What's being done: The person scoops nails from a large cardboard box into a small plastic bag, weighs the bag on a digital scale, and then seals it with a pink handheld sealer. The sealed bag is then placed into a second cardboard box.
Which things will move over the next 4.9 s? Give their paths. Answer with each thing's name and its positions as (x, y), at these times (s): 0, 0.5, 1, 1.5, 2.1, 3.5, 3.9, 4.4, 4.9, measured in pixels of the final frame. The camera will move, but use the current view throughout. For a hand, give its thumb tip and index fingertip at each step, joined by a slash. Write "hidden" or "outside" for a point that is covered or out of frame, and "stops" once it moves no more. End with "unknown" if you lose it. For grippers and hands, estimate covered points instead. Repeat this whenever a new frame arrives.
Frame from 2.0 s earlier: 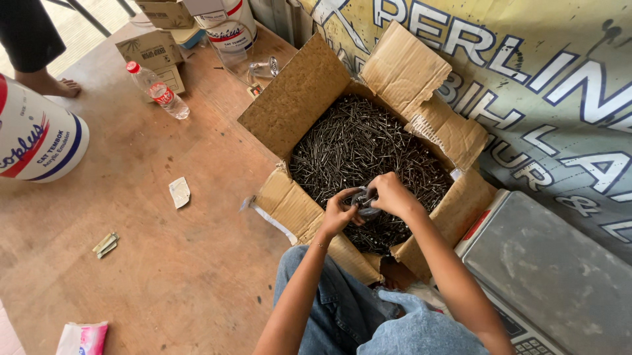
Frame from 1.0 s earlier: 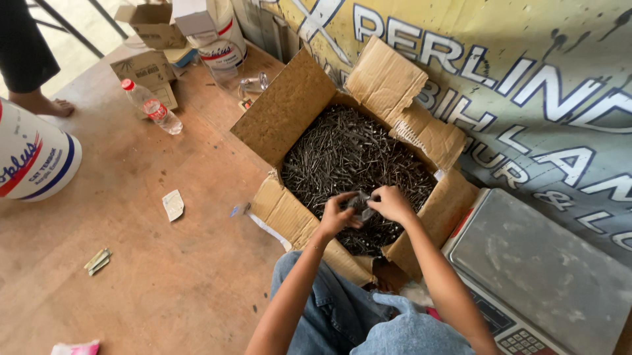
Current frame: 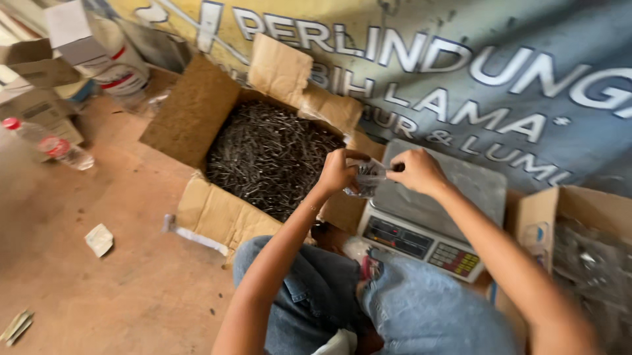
small clear plastic bag of nails: (368, 178) (431, 189) (428, 187) (429, 183) (422, 181) (434, 180) (421, 187) stops
left hand: (355, 166)/(368, 157) (429, 177)/(439, 166) (418, 181)/(430, 170) (419, 175)/(432, 163) (415, 171)/(423, 163) (428, 174)/(433, 167) (416, 178)/(423, 171) (415, 172)/(415, 168) (422, 164)/(422, 162)
right hand: (389, 171)/(393, 172) (451, 184)/(462, 186) (443, 182)/(448, 185) (443, 181)/(447, 183) (432, 175)/(440, 178) (444, 175)/(446, 174) (433, 183)/(438, 180) (432, 173)/(437, 174) (436, 177)/(440, 177)

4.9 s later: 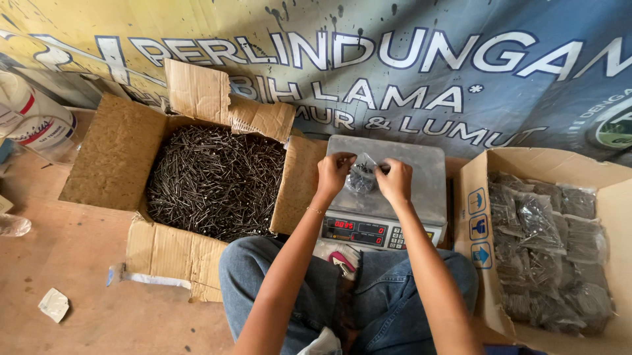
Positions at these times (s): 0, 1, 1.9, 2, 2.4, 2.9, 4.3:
left hand: (355, 158)/(355, 155) (346, 166)/(351, 158) (356, 163)/(355, 158) (354, 164)/(355, 158) (355, 166)/(356, 159) (357, 164)/(356, 159) (229, 220)/(202, 200)
right hand: (374, 166)/(377, 165) (370, 175)/(378, 163) (373, 168)/(368, 154) (373, 168)/(368, 154) (371, 170)/(368, 158) (367, 168)/(367, 156) (229, 213)/(214, 192)

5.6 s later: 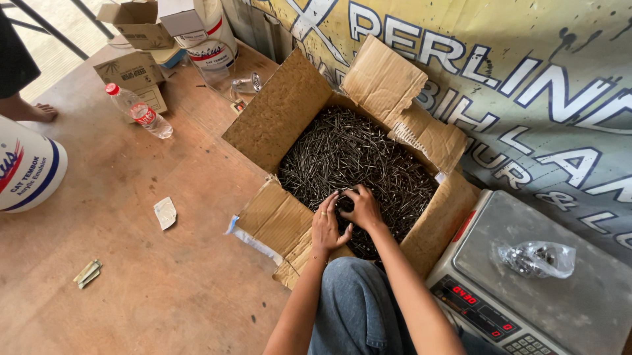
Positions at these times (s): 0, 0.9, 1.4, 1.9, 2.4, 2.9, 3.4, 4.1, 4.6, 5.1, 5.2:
small bunch of dark nails: (346, 203) (394, 205) (571, 254) (576, 264) (585, 267) (573, 247) (574, 264) hidden hidden hidden hidden
left hand: (354, 226)/(339, 196) (350, 223)/(338, 198) (361, 203)/(364, 191) (518, 250)/(513, 231) (526, 246)/(527, 238) (521, 246)/(531, 248) (518, 245)/(524, 232) (522, 253)/(537, 246) (522, 249)/(531, 238) (512, 247)/(517, 222) (480, 231)/(486, 206)
right hand: (343, 212)/(343, 195) (390, 208)/(392, 200) (560, 255)/(569, 247) (560, 263)/(570, 253) (569, 271)/(575, 259) (566, 249)/(572, 239) (575, 269)/(565, 261) (551, 267)/(553, 267) (547, 259)/(565, 253) (559, 266)/(581, 258) (543, 263)/(563, 254)

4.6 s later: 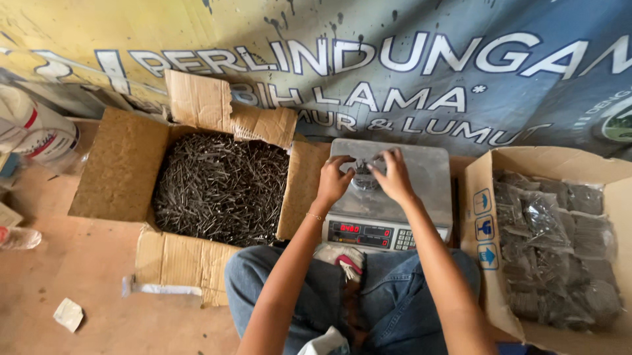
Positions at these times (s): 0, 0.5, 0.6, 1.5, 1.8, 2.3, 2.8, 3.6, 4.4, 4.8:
small bunch of dark nails: hidden hidden hidden hidden hidden (258, 213) (304, 189) (379, 161) (386, 157) (388, 159)
left hand: (353, 169)/(355, 159) (333, 172)/(328, 153) (308, 173)/(302, 153) (226, 218)/(214, 212) (227, 218)/(216, 209) (224, 217)/(216, 209) (228, 218)/(215, 210) (352, 168)/(350, 155) (343, 171)/(336, 156) (342, 172)/(336, 157)
right hand: (370, 167)/(376, 157) (363, 168)/(369, 156) (353, 172)/(357, 159) (257, 224)/(252, 206) (256, 225)/(247, 211) (258, 219)/(253, 214) (297, 198)/(298, 187) (373, 170)/(375, 156) (380, 162)/(377, 154) (382, 164)/(380, 156)

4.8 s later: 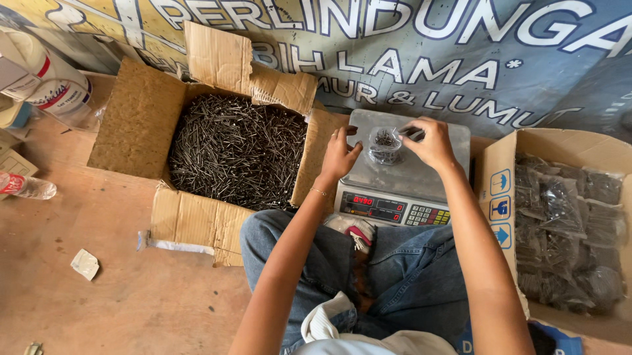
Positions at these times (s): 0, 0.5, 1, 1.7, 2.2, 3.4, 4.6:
small clear plastic bag of nails: (384, 146) (384, 146) (384, 146) (384, 146) (380, 147) (392, 155) (388, 160)
small bunch of dark nails: (409, 133) (384, 137) (391, 129) hidden hidden hidden hidden
left hand: (360, 144)/(354, 129) (364, 145)/(358, 129) (366, 147)/(361, 133) (366, 156)/(363, 145) (372, 137)/(362, 132) (382, 136)/(387, 131) (376, 138)/(378, 128)
right hand: (402, 138)/(402, 129) (390, 139)/(389, 136) (397, 130)/(395, 128) (367, 135)/(365, 128) (385, 132)/(396, 128) (412, 142)/(414, 135) (412, 150)/(413, 148)

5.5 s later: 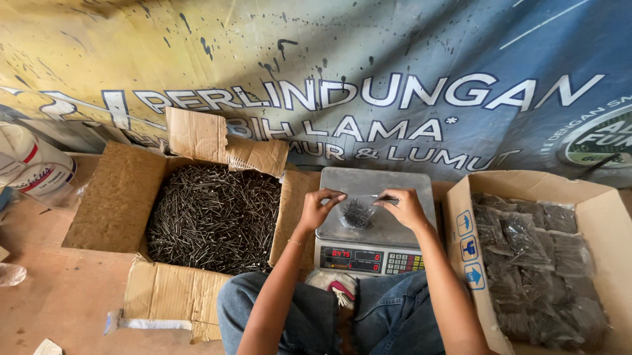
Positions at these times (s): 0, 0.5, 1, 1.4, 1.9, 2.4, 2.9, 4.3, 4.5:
right hand: (374, 202)/(376, 200) (371, 197)/(374, 194) (370, 202)/(372, 198) (372, 203)/(375, 200) (372, 202)/(372, 198) (367, 206)/(373, 203) (369, 207)/(371, 207) (345, 237)/(350, 239) (330, 298)/(339, 283)

